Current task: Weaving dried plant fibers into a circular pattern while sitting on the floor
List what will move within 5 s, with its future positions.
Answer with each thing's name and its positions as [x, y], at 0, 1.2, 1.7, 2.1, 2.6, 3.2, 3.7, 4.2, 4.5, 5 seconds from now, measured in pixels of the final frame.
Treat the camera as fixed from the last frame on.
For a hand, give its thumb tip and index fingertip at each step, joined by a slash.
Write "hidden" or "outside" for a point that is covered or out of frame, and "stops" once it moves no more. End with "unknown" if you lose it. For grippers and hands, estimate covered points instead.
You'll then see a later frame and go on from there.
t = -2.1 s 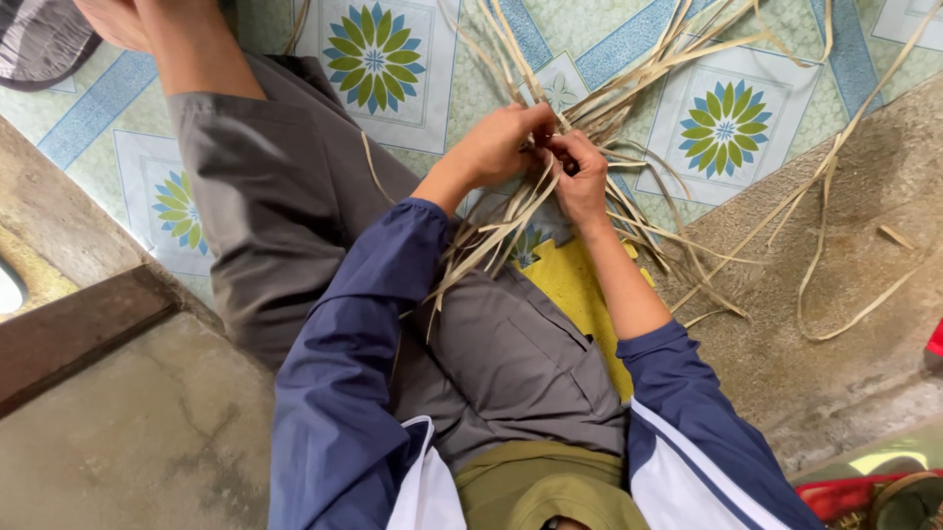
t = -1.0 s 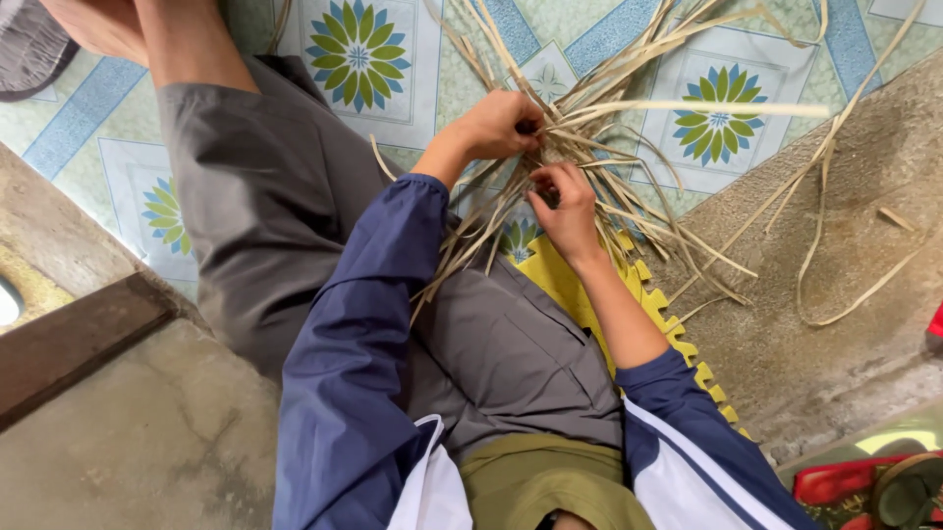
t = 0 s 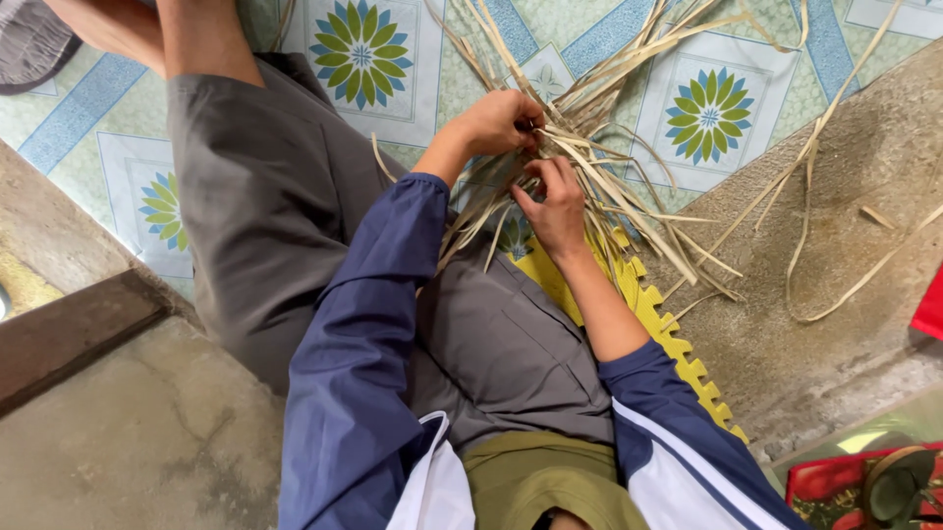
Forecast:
left hand: [527, 144]/[539, 140] [527, 144]/[526, 142] [537, 165]/[530, 155] [534, 159]/[525, 150] [536, 156]/[532, 152] [549, 162]/[536, 157] [537, 161]/[524, 153] [531, 164]/[532, 165] [529, 164]/[529, 161] [543, 178]/[540, 154]
right hand: [513, 186]/[528, 171] [516, 191]/[517, 184] [554, 143]/[553, 144] [520, 197]/[531, 177] [531, 182]/[526, 172] [539, 196]/[551, 174] [543, 214]/[538, 198] [521, 215]/[548, 167] [539, 189]/[541, 188] [547, 176]/[545, 176]

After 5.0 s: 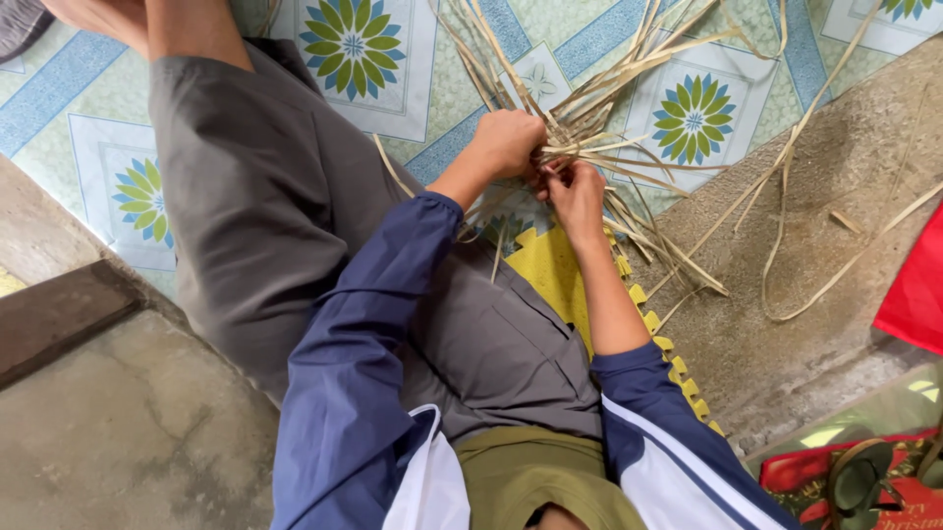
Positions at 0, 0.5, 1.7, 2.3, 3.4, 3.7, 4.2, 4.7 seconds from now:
left hand: [535, 173]/[533, 149] [535, 166]/[536, 147] [514, 139]/[524, 143] [513, 144]/[515, 120] [521, 164]/[501, 152] [541, 162]/[531, 151] [562, 148]/[542, 131] [451, 181]/[453, 176]
right hand: [540, 171]/[538, 171] [544, 143]/[556, 146] [526, 174]/[538, 172] [526, 166]/[557, 174] [540, 165]/[556, 176] [545, 166]/[557, 174] [559, 129]/[557, 161] [567, 124]/[558, 158]

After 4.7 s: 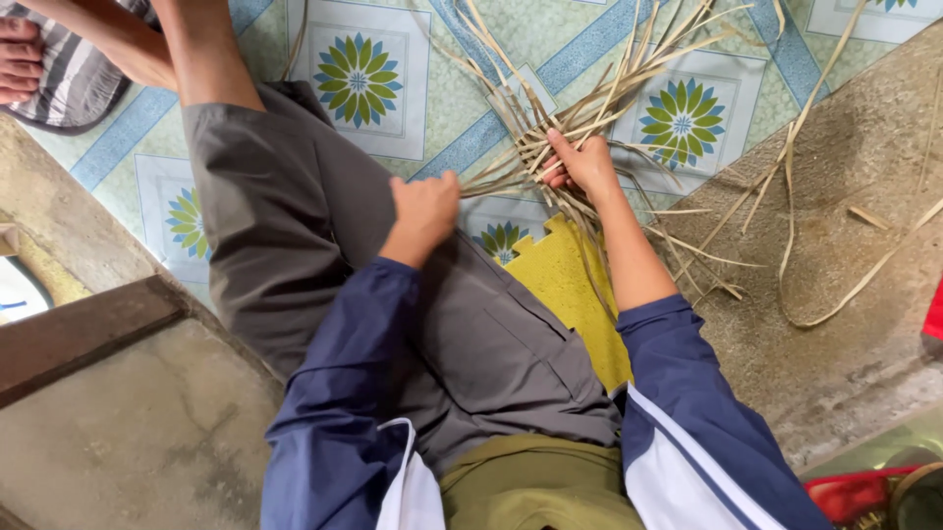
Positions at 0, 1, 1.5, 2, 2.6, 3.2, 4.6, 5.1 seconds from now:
woven bundle of dried fibers: [548, 150] [557, 154] [565, 147] [561, 147] [581, 151] [574, 153] [567, 162] [562, 157]
left hand: [445, 190]/[448, 186] [582, 195]/[561, 143] [505, 189]/[479, 159] [280, 153]/[285, 158] [537, 164]/[529, 125] [530, 151]/[528, 153] [527, 198]/[531, 175] [535, 179]/[534, 152]
right hand: [548, 130]/[545, 163] [560, 157]/[556, 157] [545, 160]/[543, 121] [547, 160]/[544, 119] [559, 166]/[572, 124] [570, 166]/[577, 133] stops

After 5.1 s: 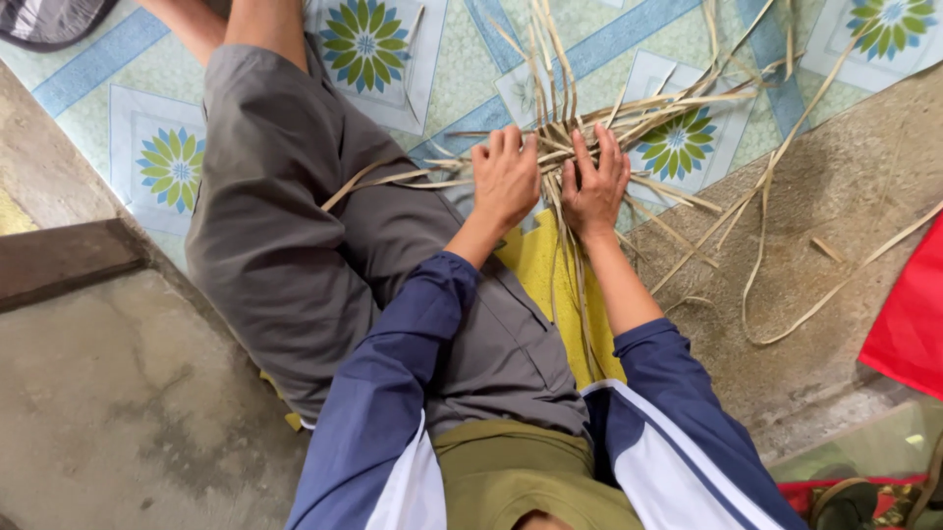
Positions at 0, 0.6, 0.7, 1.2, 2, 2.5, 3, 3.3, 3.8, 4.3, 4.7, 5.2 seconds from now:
woven bundle of dried fibers: [560, 147] [564, 140] [565, 140] [564, 151] [531, 154] [541, 163] [539, 165] [538, 167] [542, 172] [541, 176] [534, 169] [528, 153]
left hand: [532, 164]/[535, 137] [548, 100]/[542, 102] [552, 94]/[548, 93] [566, 147]/[536, 82] [507, 165]/[511, 154] [531, 153]/[544, 140] [533, 150]/[537, 148] [540, 167]/[554, 160] [532, 163]/[552, 152] [535, 168]/[551, 159] [518, 175]/[551, 161] [504, 128]/[540, 117]
right hand: [565, 160]/[573, 130] [563, 156]/[571, 127] [565, 156]/[572, 126] [564, 156]/[574, 126] [529, 166]/[527, 136] [552, 188]/[569, 162] [541, 193]/[554, 166] [520, 227]/[537, 193] [565, 188]/[574, 172] [555, 179]/[564, 166] [627, 120]/[640, 123] [548, 139]/[551, 139]

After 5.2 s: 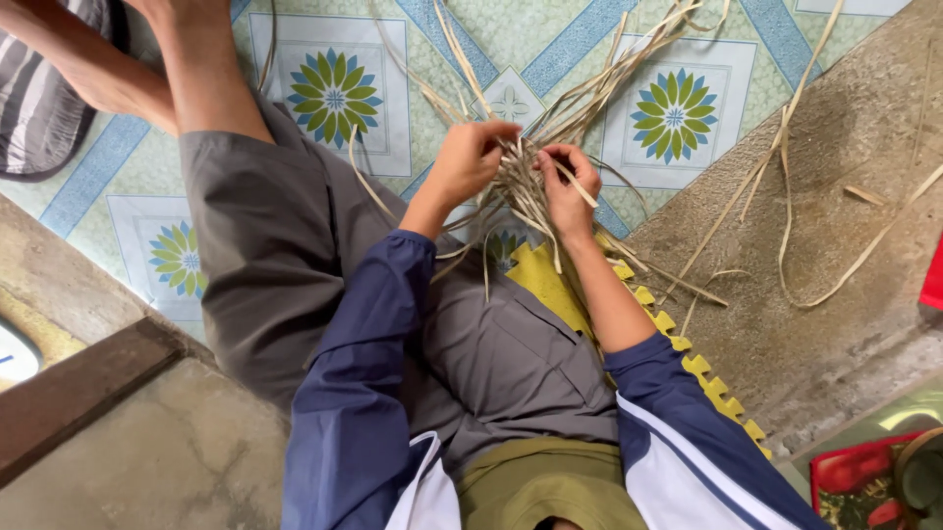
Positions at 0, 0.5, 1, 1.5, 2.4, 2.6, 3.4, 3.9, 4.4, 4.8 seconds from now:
woven bundle of dried fibers: [522, 171] [524, 165] [522, 168] [513, 174] [512, 182] [511, 182] [521, 183] [528, 182] [521, 187] [525, 189]
left hand: [491, 153]/[526, 132] [525, 138]/[530, 142] [519, 145]/[524, 149] [525, 155]/[522, 155] [522, 171]/[512, 171] [519, 174]/[508, 174] [528, 169]/[517, 170] [530, 176]/[529, 176] stops
right hand: [539, 152]/[543, 152] [542, 142]/[559, 126] [533, 144]/[543, 131] [508, 182]/[509, 178] [508, 201]/[505, 195] [518, 199]/[513, 184] [522, 196]/[527, 194] [536, 182]/[545, 170] [521, 207]/[523, 207] [542, 186]/[550, 172]

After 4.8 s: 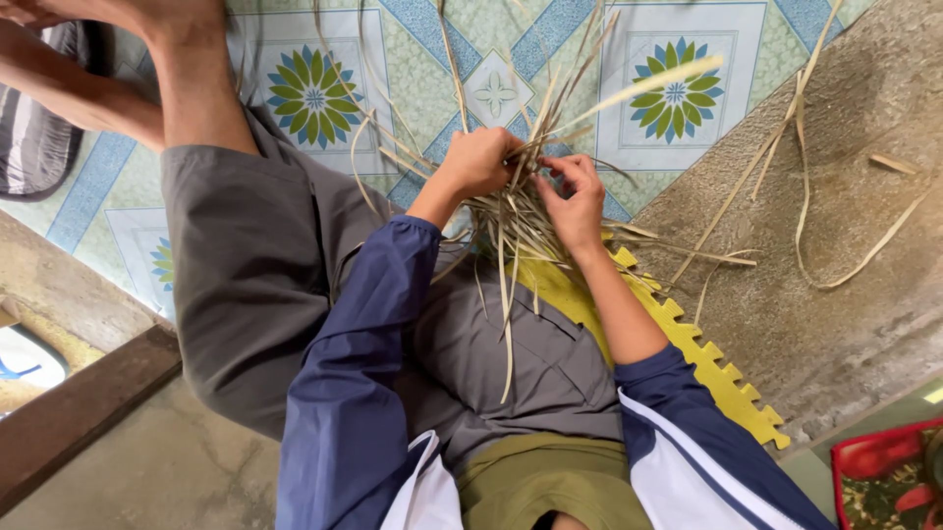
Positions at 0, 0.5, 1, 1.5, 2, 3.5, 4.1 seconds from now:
left hand: [516, 172]/[516, 174] [512, 173]/[511, 174] [546, 157]/[540, 142] [534, 166]/[539, 125] [528, 202]/[519, 158] [550, 199]/[492, 147] [540, 208]/[506, 149]
right hand: [536, 178]/[543, 163] [523, 202]/[522, 195] [486, 291]/[469, 271] [549, 164]/[554, 148] [530, 171]/[540, 173] [480, 142]/[492, 132] [789, 233]/[825, 236]

